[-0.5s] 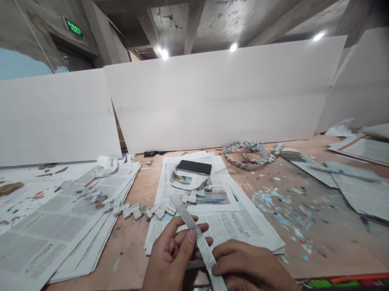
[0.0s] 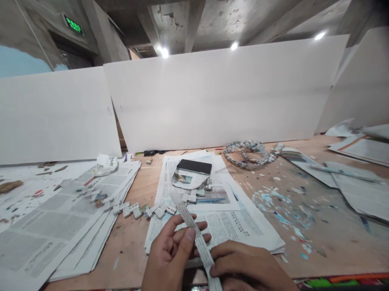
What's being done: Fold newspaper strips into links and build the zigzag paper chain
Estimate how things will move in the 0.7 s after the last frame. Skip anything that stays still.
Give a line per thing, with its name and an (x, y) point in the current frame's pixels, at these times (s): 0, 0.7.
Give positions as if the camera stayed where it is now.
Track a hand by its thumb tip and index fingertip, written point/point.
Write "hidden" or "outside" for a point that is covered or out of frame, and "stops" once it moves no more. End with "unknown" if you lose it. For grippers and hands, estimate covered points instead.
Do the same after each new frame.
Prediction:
left hand: (197, 226)/(194, 219) (216, 246)/(208, 232)
right hand: outside/(206, 285) (219, 252)/(220, 252)

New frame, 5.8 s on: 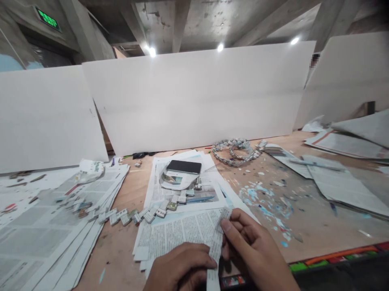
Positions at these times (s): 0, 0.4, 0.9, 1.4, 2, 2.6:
folded newspaper strip: (216, 245) (217, 236) (214, 238) (209, 244) (208, 245) (207, 249)
left hand: (210, 273)/(219, 268) (200, 253)/(202, 256) (205, 245)/(200, 239) (200, 250)/(203, 253) stops
right hand: (220, 219)/(223, 233) (220, 227)/(220, 241) (218, 230)/(217, 245) (211, 241)/(211, 252) (210, 245)/(211, 254) (208, 250)/(208, 256)

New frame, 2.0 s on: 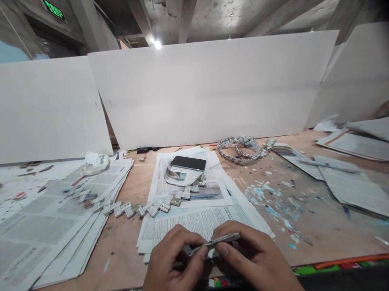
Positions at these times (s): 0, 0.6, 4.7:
folded newspaper strip: (214, 242) (213, 246) (202, 246)
left hand: (203, 246)/(207, 251) (204, 248)/(210, 251) (201, 238)/(200, 248)
right hand: (216, 243)/(217, 251) (213, 248)/(213, 253) (216, 234)/(212, 251)

